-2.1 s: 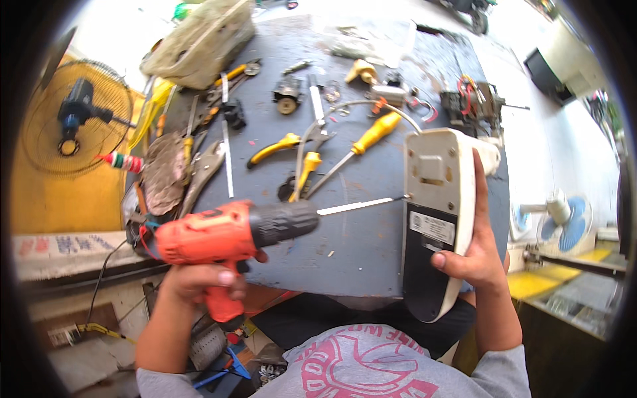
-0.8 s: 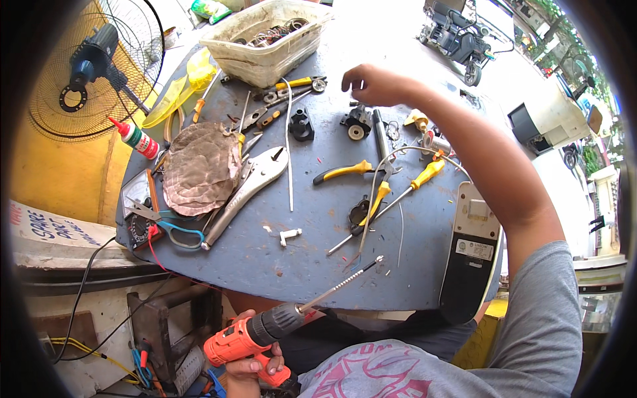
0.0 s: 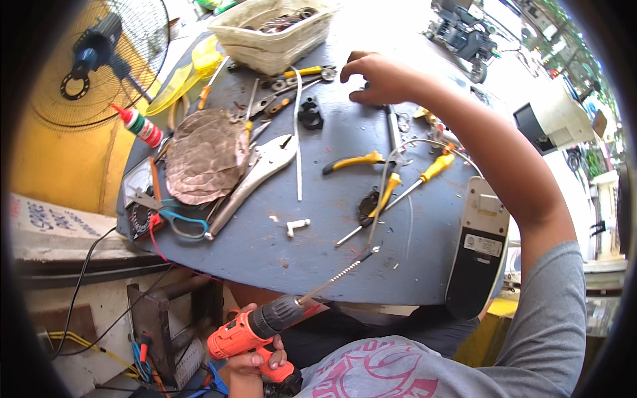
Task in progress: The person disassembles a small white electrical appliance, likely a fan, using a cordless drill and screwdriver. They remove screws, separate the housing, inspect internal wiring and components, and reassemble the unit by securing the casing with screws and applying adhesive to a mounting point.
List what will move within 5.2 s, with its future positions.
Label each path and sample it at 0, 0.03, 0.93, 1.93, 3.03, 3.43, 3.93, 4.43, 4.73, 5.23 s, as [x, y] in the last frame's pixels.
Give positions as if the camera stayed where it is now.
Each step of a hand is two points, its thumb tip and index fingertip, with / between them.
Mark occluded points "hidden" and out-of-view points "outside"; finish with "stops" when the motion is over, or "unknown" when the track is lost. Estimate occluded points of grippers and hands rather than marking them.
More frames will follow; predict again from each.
orange cordless drill: [249, 334] [249, 334] [253, 344] [256, 346] [257, 337] [259, 336] [256, 339] [259, 335] [263, 335] [264, 333]
brown quilted cloth: [206, 156] [206, 156] [194, 157] [365, 39] [392, 133] [393, 129] [336, 33] [245, 99] stops
worn yellow and black screwdriver: [248, 121] [248, 121] [248, 121] [248, 121] [260, 144] [266, 142] stops
left hand: [258, 360]/[249, 300] [258, 360]/[249, 301] [263, 369]/[253, 313] [265, 370]/[257, 316] [266, 363]/[257, 309] [266, 361]/[258, 306] [262, 362]/[254, 306] [265, 361]/[257, 302] [270, 360]/[260, 302] [274, 364]/[256, 293]
right hand: [353, 101]/[342, 84] [344, 105]/[330, 84] [237, 133]/[228, 129] outside [307, 120]/[296, 108] [391, 122]/[368, 89] [340, 2]/[324, 12] [392, 88]/[391, 85] [399, 127]/[396, 115] [517, 147]/[499, 127]

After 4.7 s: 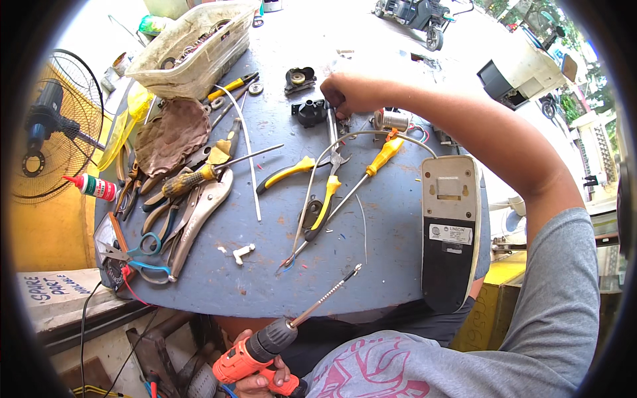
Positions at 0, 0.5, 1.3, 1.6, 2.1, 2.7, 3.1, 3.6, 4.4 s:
orange cordless drill: [249, 356] [242, 357] [263, 374] [259, 374] [256, 375] [255, 380] [266, 371] [292, 375] [303, 375]
small black rubber foot with screw: hidden [429, 105] [393, 241] [397, 250] [393, 253] [387, 278] [422, 268] [437, 297] [445, 292]
left hand: [261, 379]/[240, 325] [258, 384]/[227, 321] outside/[244, 334] outside/[245, 336] outside/[245, 337] [262, 393]/[247, 336] [279, 397]/[252, 331] outside/[286, 337] outside/[297, 342]
right hand: [341, 119]/[336, 106] [468, 116]/[442, 96] [450, 264]/[424, 260] [450, 281]/[431, 269] [443, 280]/[419, 277] [421, 304]/[406, 297] [479, 322]/[464, 278] [431, 294]/[464, 254] [435, 291]/[461, 256]

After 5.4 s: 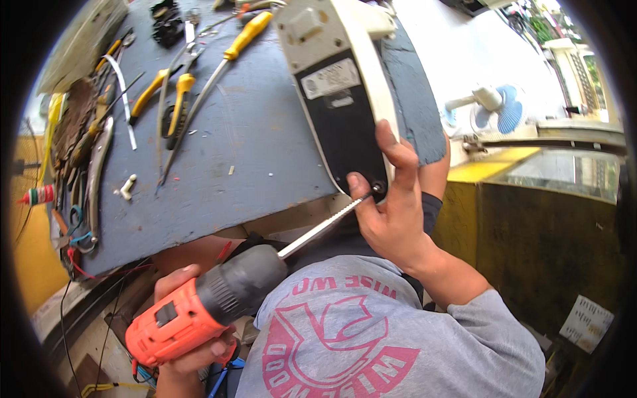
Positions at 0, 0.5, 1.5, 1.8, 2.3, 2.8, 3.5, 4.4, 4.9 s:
orange cordless drill: [194, 313] [173, 310] [140, 271] [138, 255] [142, 250] [142, 248] [139, 249] [157, 277] [171, 330]
white fan body with exposed motor: [338, 88] [378, 71] [360, 51] stops
black plastic gearbox cover: [167, 32] [167, 32] [167, 32] [167, 32] [167, 32] [163, 36] hidden [199, 1] [199, 1]
small black rubber foot with screw: [377, 188] [415, 154] stops
small black rubber foot with screw: hidden hidden hidden hidden hidden hidden [179, 30] [328, 47] [352, 141]
left hand: [227, 358]/[191, 260] [193, 340]/[165, 274] [151, 298]/[160, 273] [148, 285]/[141, 232] [156, 282]/[135, 219] [159, 282]/[132, 213] [157, 284]/[130, 213] [190, 325]/[141, 226] [212, 350]/[138, 278]
right hand: [359, 179]/[380, 128] [396, 150]/[425, 93] outside outside outside [179, 44]/[159, 45] [190, 17]/[178, 22] [348, 38]/[311, 27] [354, 156]/[343, 125]

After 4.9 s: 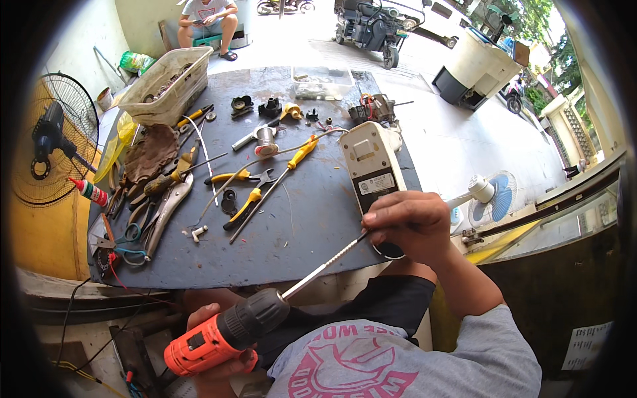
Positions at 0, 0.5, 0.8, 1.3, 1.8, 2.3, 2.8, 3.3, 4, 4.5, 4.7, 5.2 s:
orange cordless drill: [217, 338] [240, 334] [244, 333] [257, 328] [259, 329] [260, 329] [260, 329] [252, 337] [253, 330] [200, 252] [199, 231] [196, 231]
white fan body with exposed motor: [375, 174] [375, 174] [375, 174] [379, 186] [379, 187] [379, 188] [378, 189] [377, 189] [377, 186] [382, 183] [380, 183] [366, 181]
small black rubber foot with screw: [367, 231] [385, 255] [366, 244] [371, 248] [373, 248] [371, 247] [373, 248] [374, 248] [375, 249] hidden hidden hidden
left hand: [249, 359]/[199, 295] [255, 365]/[238, 303] [260, 357]/[239, 301] [277, 350]/[257, 295] [279, 350]/[256, 295] [279, 350]/[253, 296] [282, 349]/[257, 298] [282, 356]/[247, 298] [278, 349]/[253, 298] [182, 280]/[189, 226] [182, 256]/[190, 206] [183, 263]/[170, 224]
right hand: [368, 238]/[365, 221] [384, 264]/[372, 255] [394, 249]/[435, 192] [380, 251]/[407, 205] [378, 253]/[406, 207] [372, 259]/[406, 210] [373, 258]/[405, 209] [374, 261]/[403, 213] [379, 260]/[406, 215] [416, 170]/[387, 170] [402, 150]/[368, 155] [378, 136]/[367, 135]

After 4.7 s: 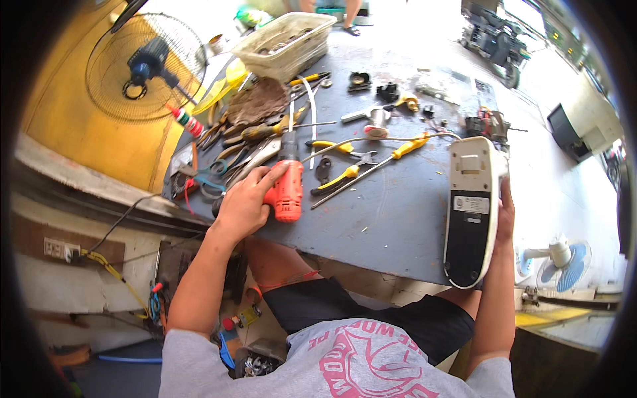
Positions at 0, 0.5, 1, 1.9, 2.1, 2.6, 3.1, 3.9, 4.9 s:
white fan body with exposed motor: [474, 204] [461, 197] [477, 196] [455, 205] [454, 204] [453, 204] [453, 203] [445, 207] [434, 197]
left hand: [259, 204]/[283, 161] [258, 211]/[258, 171] [351, 113]/[345, 77] [415, 117]/[356, 117] [404, 119]/[375, 108] [396, 125]/[363, 111] [389, 126]/[397, 108] [404, 121]/[357, 108] [433, 155]/[417, 122]
right hand: [505, 178]/[471, 171] [486, 156]/[476, 151] [451, 196]/[474, 167] [430, 202]/[453, 177] [429, 201]/[453, 177] [429, 203]/[453, 178] [429, 203]/[454, 179] [425, 202]/[448, 176] [416, 155]/[445, 142]

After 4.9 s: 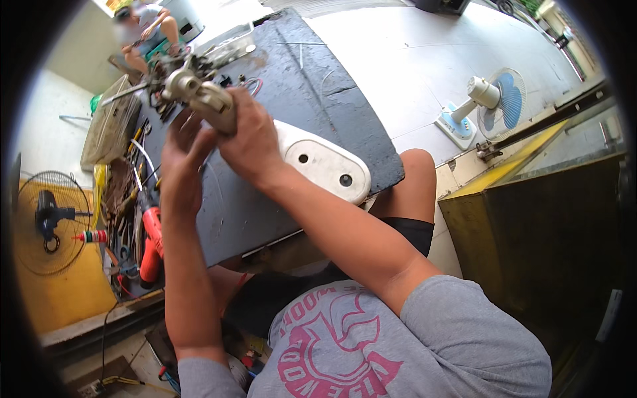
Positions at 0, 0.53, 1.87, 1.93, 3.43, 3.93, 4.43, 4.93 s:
white fan body with exposed motor: [274, 144] [265, 146] [271, 140] [271, 141] [270, 160] [265, 166] [261, 166] [258, 167]
red-nozzled green and white bottle: [93, 237] [93, 237] [93, 237] [93, 237] [78, 231] [233, 261] [222, 247] [217, 239]
left hand: [203, 126]/[196, 106] [253, 109]/[235, 89] [268, 105]/[238, 77] [267, 105]/[238, 77] [81, 226]/[77, 227] [238, 284]/[227, 249] [221, 271]/[217, 238] [209, 264]/[211, 227]
right hand: [209, 133]/[226, 99] [357, 178]/[344, 171] [371, 182]/[363, 176] [371, 182]/[364, 175] [234, 129]/[251, 90] [234, 123]/[247, 84] [234, 125]/[249, 85] [232, 128]/[251, 82]

